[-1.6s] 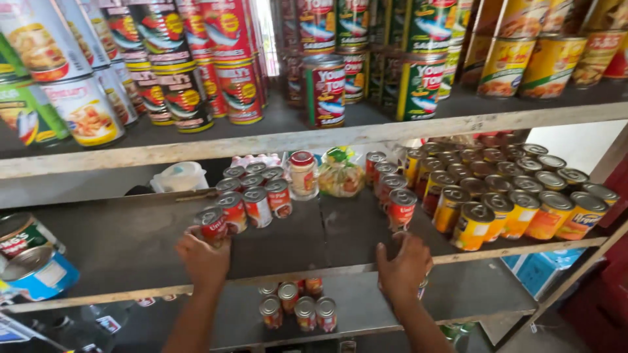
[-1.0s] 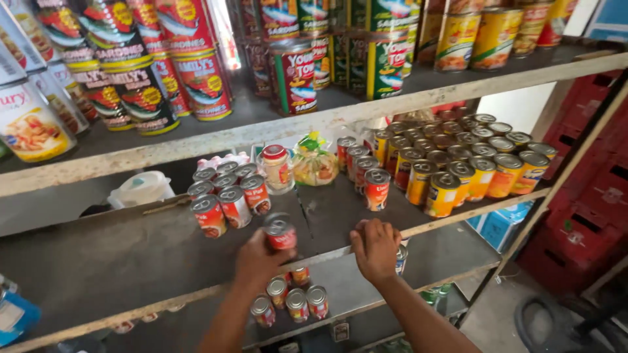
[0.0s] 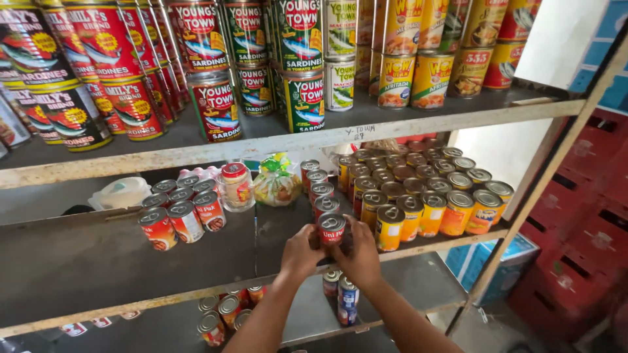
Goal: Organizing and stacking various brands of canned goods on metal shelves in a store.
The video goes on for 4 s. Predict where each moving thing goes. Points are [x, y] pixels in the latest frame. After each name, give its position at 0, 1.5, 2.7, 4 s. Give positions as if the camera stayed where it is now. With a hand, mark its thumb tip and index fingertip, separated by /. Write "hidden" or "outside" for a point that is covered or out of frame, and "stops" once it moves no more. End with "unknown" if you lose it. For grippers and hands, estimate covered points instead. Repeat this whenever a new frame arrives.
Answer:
red Uni Pak can: [158, 228] [152, 232] [289, 200] [292, 195]
red Uni Pak can: [185, 222] [185, 222] [185, 222] [199, 223]
left hand: [330, 249]/[321, 231] [169, 245]/[149, 223] [283, 216]/[280, 208] [212, 233]/[180, 226]
right hand: [331, 244]/[347, 214] [254, 253]/[263, 245] [275, 241]/[289, 216] [272, 247]/[275, 243]

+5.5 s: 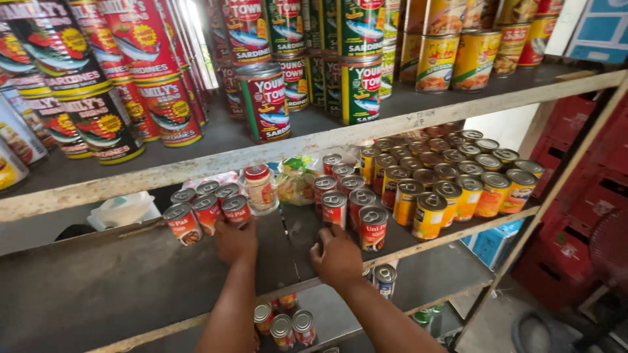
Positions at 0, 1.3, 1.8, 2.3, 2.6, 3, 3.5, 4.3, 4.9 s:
red Uni Pak can: [237, 210] [345, 228] stops
red Uni Pak can: [182, 224] [182, 224] [182, 224] [173, 218] [179, 224] [228, 248] [297, 206] [297, 193] [297, 193]
red Uni Pak can: [207, 213] [207, 213] [207, 213] [207, 213] [207, 213] [207, 213] [207, 213] [203, 208] [236, 229]
left hand: [254, 217]/[221, 214] [335, 247]/[334, 233] [292, 239]/[290, 229] [192, 229]/[153, 215] [197, 234]/[181, 227] [239, 259]/[228, 243] [306, 222]/[289, 205] [219, 210]/[186, 207] [247, 238]/[232, 224]
right hand: [316, 245]/[322, 233] [339, 258]/[341, 250] [299, 250]/[294, 241] [292, 249]/[300, 249] [293, 250]/[303, 250] [292, 250]/[301, 234] [294, 253]/[303, 228] [292, 255]/[300, 241] [291, 254]/[299, 248]

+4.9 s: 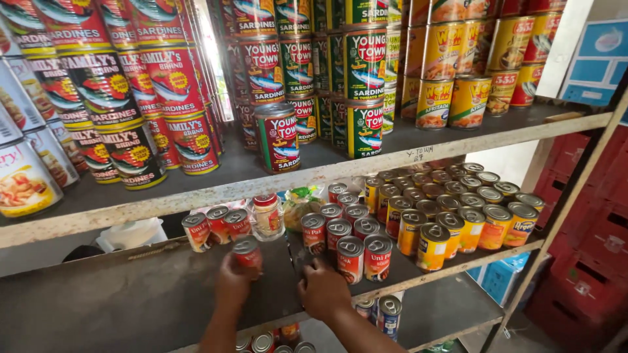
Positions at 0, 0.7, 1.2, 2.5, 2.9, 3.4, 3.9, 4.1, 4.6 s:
red Uni Pak can: [246, 255] [315, 248] [318, 242] [319, 229] stops
red Uni Pak can: [237, 224] [237, 224] [237, 224] [258, 246] [313, 255] [322, 255] stops
left hand: [257, 264]/[242, 250] [304, 264]/[299, 258] [300, 257]/[300, 252] [265, 247]/[251, 245] [314, 263]/[301, 255] [322, 265]/[310, 252] [227, 235]/[195, 218] [235, 226]/[200, 206] [228, 222]/[208, 217]
right hand: [301, 282]/[308, 275] [301, 283]/[304, 270] [298, 285]/[304, 265] [297, 284]/[306, 286] [298, 300]/[299, 288] [292, 306]/[292, 286] [289, 306]/[295, 292] [291, 307]/[296, 291] [295, 305]/[300, 293]

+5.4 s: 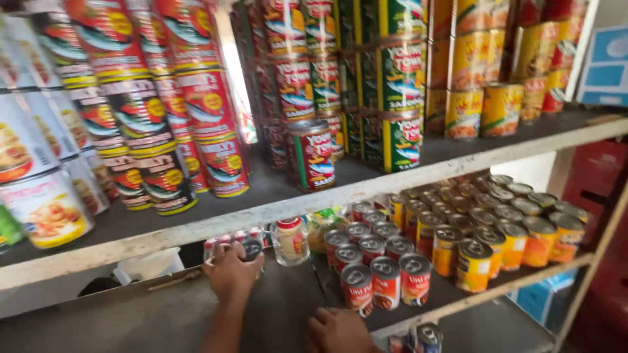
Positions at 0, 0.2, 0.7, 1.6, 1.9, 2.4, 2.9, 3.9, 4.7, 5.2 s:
red Uni Pak can: [226, 254] [228, 262] [249, 304] [383, 302] [389, 293] [389, 274] [378, 239] [371, 301] [369, 294] [366, 287]
red Uni Pak can: [251, 253] [257, 265] [275, 322] [426, 296] [421, 292] [450, 267] [409, 239] [399, 293] [398, 288] [395, 281]
left hand: [261, 257]/[241, 256] [266, 269]/[245, 272] [264, 332]/[237, 288] [396, 313]/[366, 284] [406, 308]/[367, 280] [403, 282]/[370, 258] [390, 246]/[357, 221] [382, 319]/[350, 284] [382, 315]/[351, 277] [319, 248]/[329, 239]
right hand: [309, 341]/[315, 329] [274, 310]/[280, 270] outside/[275, 306] [414, 320]/[430, 284] [408, 315]/[427, 282] [430, 286]/[442, 259] [399, 265]/[409, 231] [389, 319]/[414, 275] [398, 311]/[412, 274] [430, 259]/[427, 236]

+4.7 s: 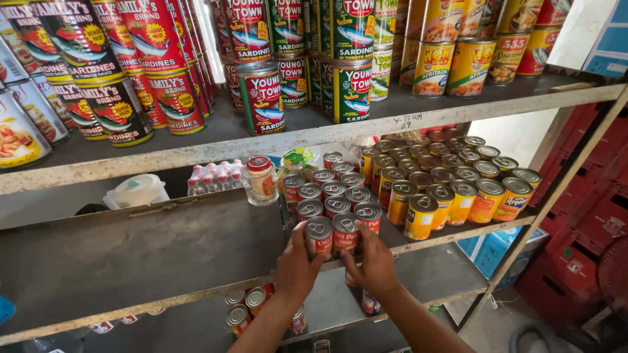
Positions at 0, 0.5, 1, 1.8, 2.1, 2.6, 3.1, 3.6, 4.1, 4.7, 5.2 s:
small red and yellow can: [270, 308] [270, 308] [270, 308] [270, 308] [270, 308] [269, 290] [266, 308] [238, 310] [213, 250] [232, 238] [267, 205]
small red and yellow can: [297, 319] [297, 319] [297, 319] [297, 319] [297, 319] [295, 294] [299, 313] [290, 299] [262, 244] [268, 241] [267, 233]
left hand: [328, 254]/[304, 220] [281, 193]/[294, 186] [288, 183]/[296, 181] [286, 311]/[283, 302] [284, 331]/[269, 305] [289, 311]/[278, 300] [286, 336]/[279, 330] [277, 323]/[257, 319] [245, 250]/[235, 240] [256, 257]/[233, 242] [268, 222]/[263, 220]
right hand: [343, 252]/[359, 221] [380, 209]/[382, 189] [363, 209]/[377, 190] [320, 323]/[322, 297] [309, 327]/[311, 296] [296, 310]/[295, 288] [303, 326]/[306, 315] [291, 318]/[299, 301] [271, 246]/[274, 236] [266, 264]/[271, 257] [266, 260]/[268, 254]

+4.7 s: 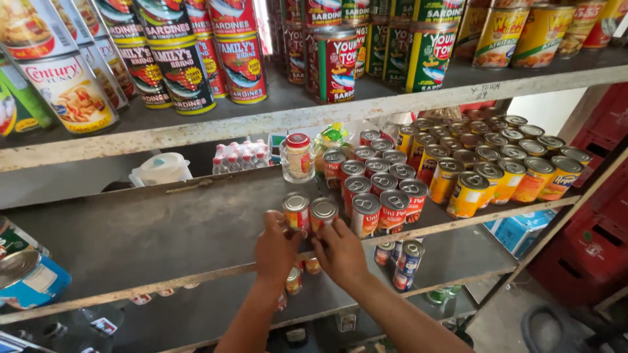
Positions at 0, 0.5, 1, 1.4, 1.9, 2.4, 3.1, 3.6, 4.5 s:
small red and yellow can: [296, 212] [316, 182] [318, 177] [302, 173] [298, 163] stops
small red and yellow can: [324, 216] [321, 208] [325, 203] [323, 200] [312, 189] [305, 181] stops
small red and yellow can: [287, 276] [287, 276] [287, 276] [287, 276] [287, 276] [287, 276] [287, 276] [276, 279] [332, 301]
small red and yellow can: [292, 280] [292, 280] [292, 280] [292, 280] [292, 280] [292, 280] [292, 280] [292, 280] [292, 267]
left hand: [301, 232]/[278, 217] [306, 198]/[301, 197] [310, 190]/[306, 174] [305, 188]/[288, 182] [307, 220]/[304, 198] [306, 204]/[290, 190] [277, 287]/[273, 281] [285, 289]/[277, 287] [302, 280]/[292, 271]
right hand: [316, 239]/[322, 232] [314, 236]/[317, 230] [313, 237]/[315, 228] [310, 241]/[314, 230] [311, 239]/[314, 219] [306, 242]/[310, 212] [313, 296]/[307, 278] [312, 314]/[311, 296] [323, 322]/[332, 301]

